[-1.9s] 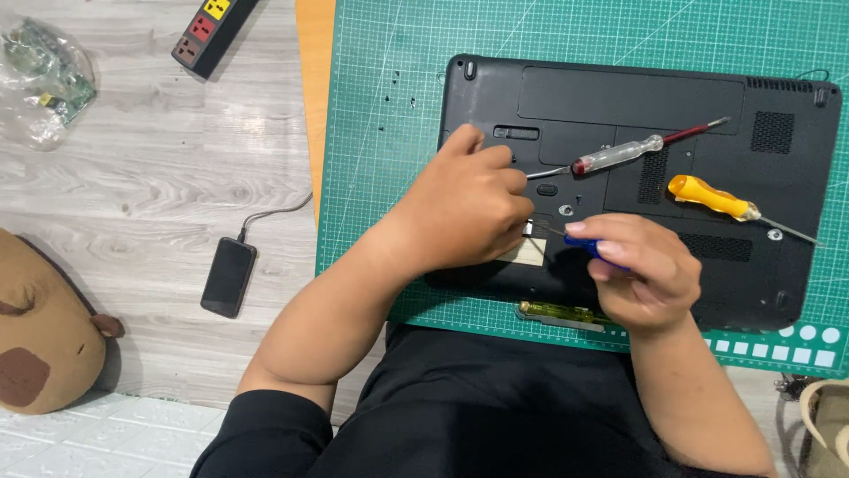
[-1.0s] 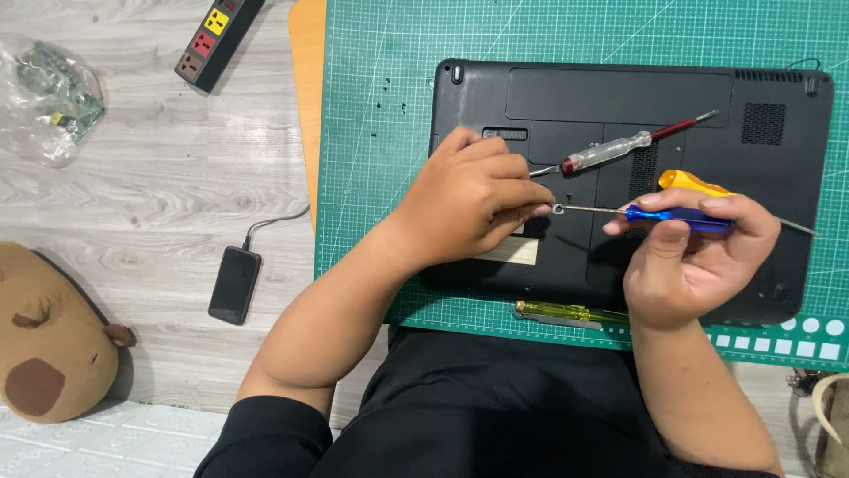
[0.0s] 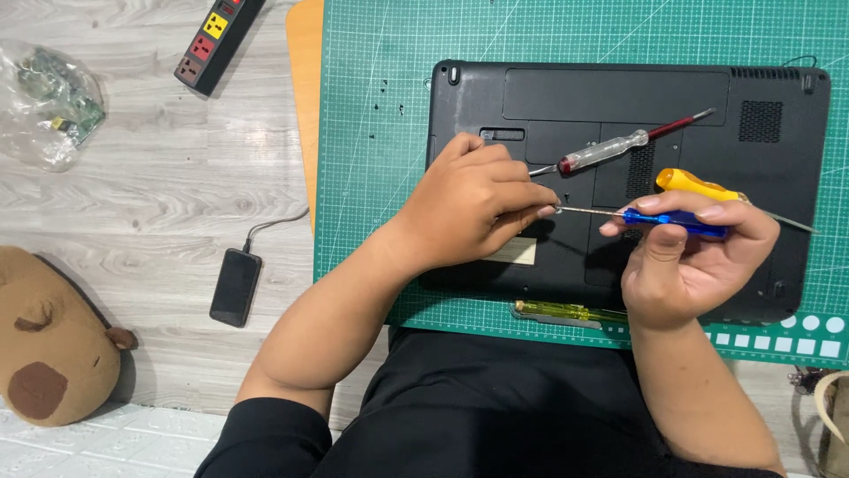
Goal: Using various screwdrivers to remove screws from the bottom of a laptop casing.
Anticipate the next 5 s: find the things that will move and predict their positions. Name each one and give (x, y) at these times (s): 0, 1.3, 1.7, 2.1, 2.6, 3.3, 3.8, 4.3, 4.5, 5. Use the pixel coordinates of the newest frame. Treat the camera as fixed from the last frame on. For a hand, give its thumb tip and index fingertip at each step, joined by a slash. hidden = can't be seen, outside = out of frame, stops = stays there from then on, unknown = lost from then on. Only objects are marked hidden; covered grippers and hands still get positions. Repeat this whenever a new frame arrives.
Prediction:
blue-handled screwdriver: (646, 218) (596, 106) (479, 25) (469, 27) (464, 27) (461, 31) (468, 32) (479, 27) (472, 30) (463, 33)
left hand: (547, 209)/(551, 203) (416, 103)/(437, 71) (386, 95)/(406, 74) (396, 98)/(416, 79) (400, 101)/(419, 78) (445, 94)/(441, 83) (441, 97)/(442, 74) (442, 93)/(441, 75) (442, 98)/(431, 54) (444, 103)/(434, 63)
right hand: (673, 225)/(708, 213) (604, 92)/(638, 65) (473, 3)/outside (464, 9)/(476, 7) (456, 24)/(463, 20) (464, 27)/(455, 14) (474, 16)/(472, 6) (487, 6)/outside (473, 15)/(477, 8) (464, 24)/(462, 17)

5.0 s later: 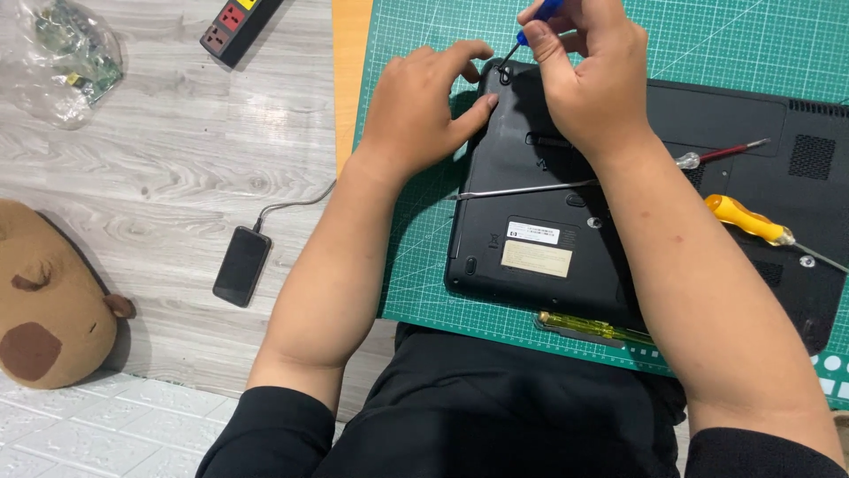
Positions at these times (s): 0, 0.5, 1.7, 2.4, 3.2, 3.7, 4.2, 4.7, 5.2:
blue-handled screwdriver: (529, 29) (528, 31) (531, 32) (532, 31) (699, 137) (616, 173) (629, 171) (644, 172) (640, 179)
left hand: (492, 100)/(488, 57) (493, 100)/(488, 62) (495, 98)/(486, 60) (494, 96)/(492, 71) (492, 97)/(490, 75) (496, 100)/(498, 80) (503, 135)/(528, 125) (563, 179)/(554, 170) (557, 181)/(544, 175)
right hand: (532, 20)/(532, 12) (532, 22)/(534, 13) (535, 15)/(536, 9) (537, 12)/(545, 6) (732, 137)/(714, 117) (624, 167)/(663, 163) (641, 167)/(690, 161) (664, 170)/(712, 162) (656, 177)/(701, 165)

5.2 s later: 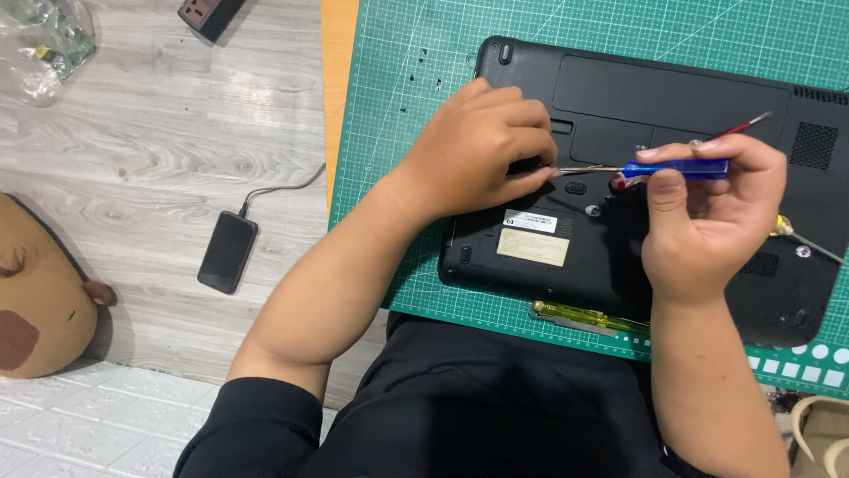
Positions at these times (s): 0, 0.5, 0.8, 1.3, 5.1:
blue-handled screwdriver: (642, 169) (635, 172) (629, 178) (616, 192) hidden
left hand: (555, 169)/(542, 162) (558, 164)/(537, 160) (554, 159)/(523, 172) (546, 139)/(521, 176) (553, 171)/(554, 159)
right hand: (659, 167)/(705, 154) (644, 169)/(683, 151) (636, 176)/(676, 156) (613, 198)/(639, 185) unknown

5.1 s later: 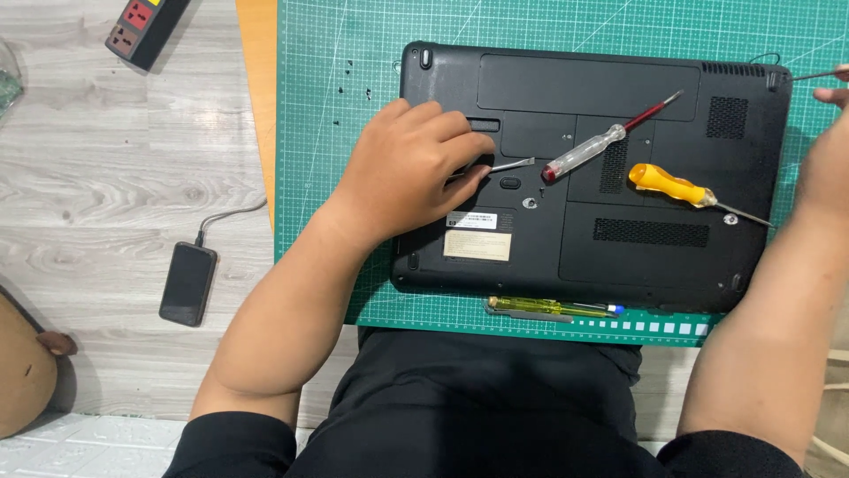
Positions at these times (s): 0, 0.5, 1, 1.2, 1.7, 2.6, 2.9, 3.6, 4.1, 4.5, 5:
blue-handled screwdriver: hidden (836, 78) (803, 116) (610, 144) (527, 164) (558, 164) (563, 166) (561, 167) (553, 177) (567, 178) (454, 287)
left hand: (485, 163)/(484, 151) (485, 161)/(483, 152) (481, 161)/(481, 140) (478, 167)/(481, 129) (460, 169)/(464, 138) (478, 163)/(475, 156) (479, 159)/(475, 155) (482, 156)/(477, 155) (486, 158)/(476, 157) (454, 162)/(479, 142) (446, 143)/(466, 124)

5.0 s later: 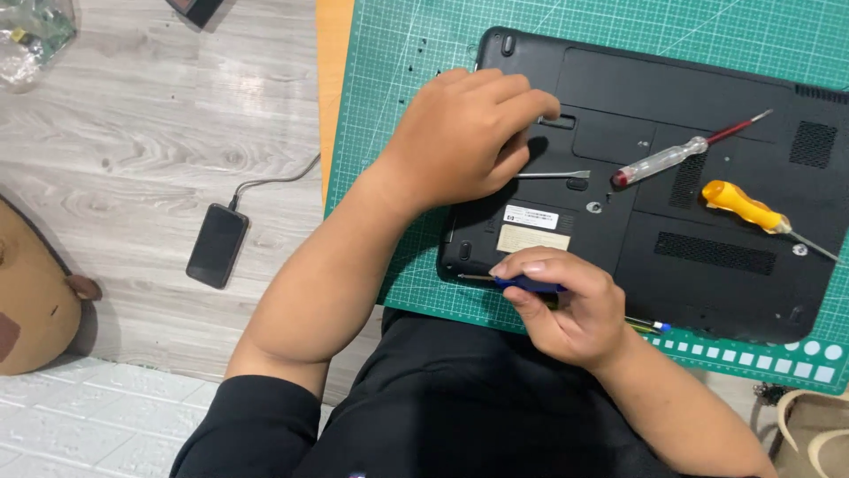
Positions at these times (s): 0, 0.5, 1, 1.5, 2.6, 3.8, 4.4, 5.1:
blue-handled screwdriver: (511, 281) (477, 279) (466, 295) (483, 259) (484, 265) (484, 264) (489, 250) (491, 245)
left hand: (518, 133)/(544, 116) (522, 124)/(538, 115) (526, 123)/(538, 117) (467, 172)/(478, 177) (442, 280)/(448, 268) (436, 281)/(440, 272) (439, 281)/(442, 270) (439, 276)/(447, 265)
right hand: (509, 295)/(531, 270) (480, 289)/(490, 280) (462, 311)/(441, 304) (473, 271)/(485, 240) (471, 276)/(487, 245) (471, 273)/(490, 247) (480, 256)/(502, 220) (481, 250)/(507, 210)

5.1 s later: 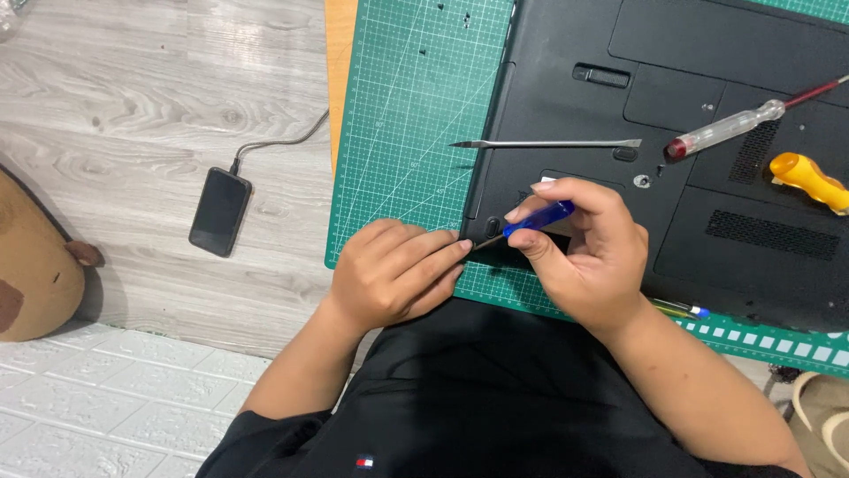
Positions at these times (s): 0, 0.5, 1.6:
blue-handled screwdriver: (523, 226) (524, 208) (536, 210)
right hand: (511, 231)/(544, 186) (512, 209)/(547, 168) (527, 210)/(568, 166)

